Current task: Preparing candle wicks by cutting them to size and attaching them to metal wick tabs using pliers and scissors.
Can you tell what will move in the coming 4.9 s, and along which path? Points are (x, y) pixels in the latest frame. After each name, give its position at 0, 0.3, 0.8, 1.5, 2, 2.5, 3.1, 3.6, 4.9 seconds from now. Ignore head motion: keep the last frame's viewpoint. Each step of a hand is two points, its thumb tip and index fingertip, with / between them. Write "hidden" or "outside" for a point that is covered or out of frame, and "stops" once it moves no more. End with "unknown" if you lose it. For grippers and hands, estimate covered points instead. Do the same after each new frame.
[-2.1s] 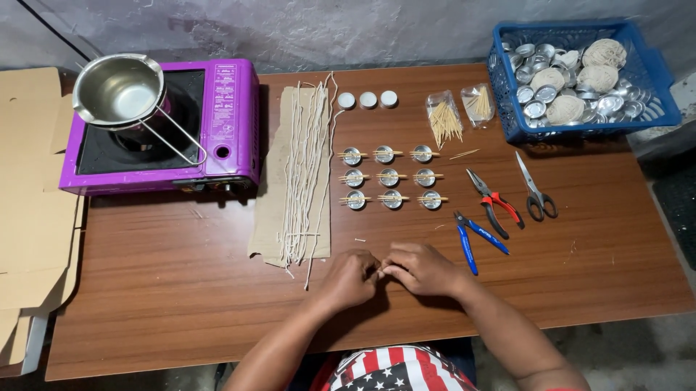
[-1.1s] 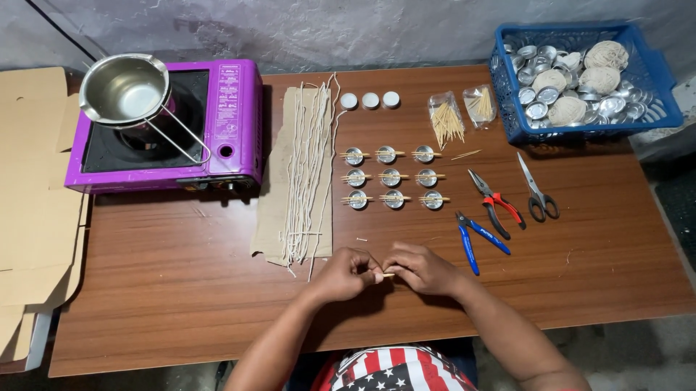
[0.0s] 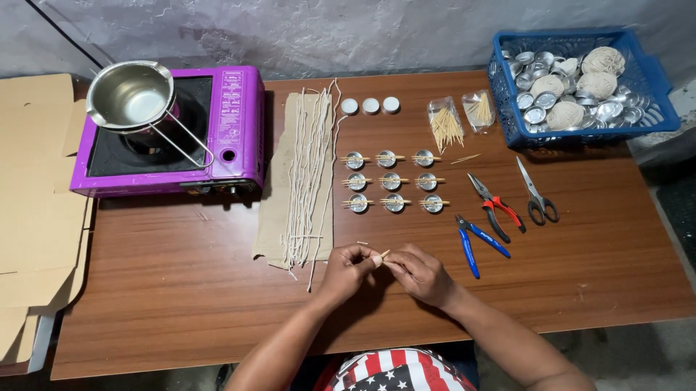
wooden toothpick wick holder: (382, 256) (382, 256) (385, 270) (380, 268) (370, 248) (361, 248) (366, 265) (376, 280) (381, 279)
blue-handled flush cutters: (474, 239) (474, 239) (474, 239) (474, 239) (474, 239) (470, 233) (488, 233) (416, 295) (409, 283)
left hand: (380, 259)/(381, 256) (381, 261)/(382, 257) (384, 276)/(384, 273) (381, 274)/(380, 271) (372, 257)/(372, 255) (361, 251)/(362, 251) (365, 270)/(360, 269) (376, 283)/(371, 282) (379, 284)/(378, 279)
right hand: (387, 262)/(383, 259) (388, 261)/(385, 259) (388, 267)/(383, 269) (402, 258)/(398, 255) (475, 237)/(476, 243) (464, 255)/(479, 253) (487, 246)/(497, 254) (429, 298)/(416, 299) (412, 289)/(408, 288)

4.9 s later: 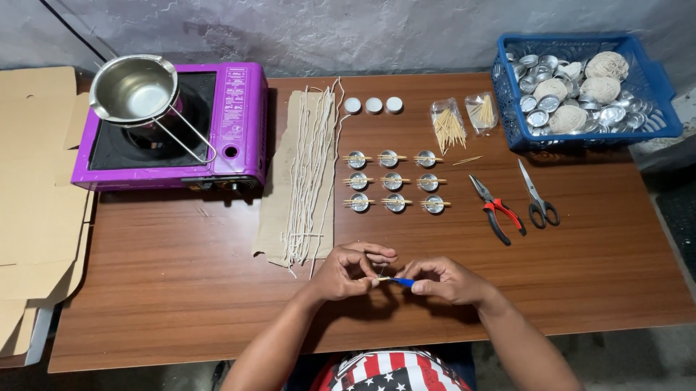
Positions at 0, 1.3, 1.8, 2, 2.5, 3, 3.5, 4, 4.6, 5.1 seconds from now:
wooden toothpick wick holder: (381, 279) (370, 272) (371, 273) (369, 272) (374, 267) (372, 249) (381, 258) (377, 254) (380, 250) (375, 255)
blue-handled flush cutters: (409, 283) (473, 232) (464, 233) stops
short piece of thin wire: (382, 269) hidden hidden hidden hidden hidden (501, 185) stops
left hand: (379, 284)/(377, 279) (371, 278)/(368, 272) (371, 278)/(368, 273) (369, 277)/(366, 273) (373, 271)/(371, 270) (368, 256)/(369, 252) (381, 268)/(382, 265) (376, 263)/(377, 255) stops
right hand: (411, 290)/(408, 289) (471, 247)/(480, 239) (459, 249)/(466, 239) (441, 296)/(437, 285) (484, 226)/(478, 223) (504, 169)/(505, 168) (401, 256)/(392, 243) (389, 252)/(386, 256) stops

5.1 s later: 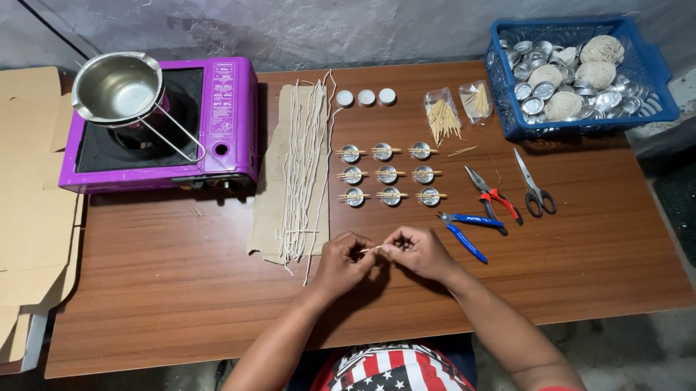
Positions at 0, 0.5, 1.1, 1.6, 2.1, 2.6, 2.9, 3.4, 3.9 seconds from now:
wooden toothpick wick holder: (373, 249) (376, 249) (376, 248) (379, 248) (377, 251) (376, 248) (378, 246) (365, 233) (360, 228)
left hand: (375, 253)/(372, 250) (375, 251)/(373, 247) (377, 252)/(376, 255) (378, 254)/(376, 253) (377, 251)/(378, 249) (375, 250)/(375, 247) (372, 246)/(372, 244) (358, 236)/(361, 233) (360, 233)/(362, 228)
right hand: (386, 251)/(385, 248) (383, 250)/(382, 247) (386, 251)/(385, 247) (386, 252)/(385, 249) (384, 251)/(381, 250) (383, 248)/(380, 247) (386, 250)/(381, 247) (487, 211)/(497, 210) (491, 197)/(503, 200)

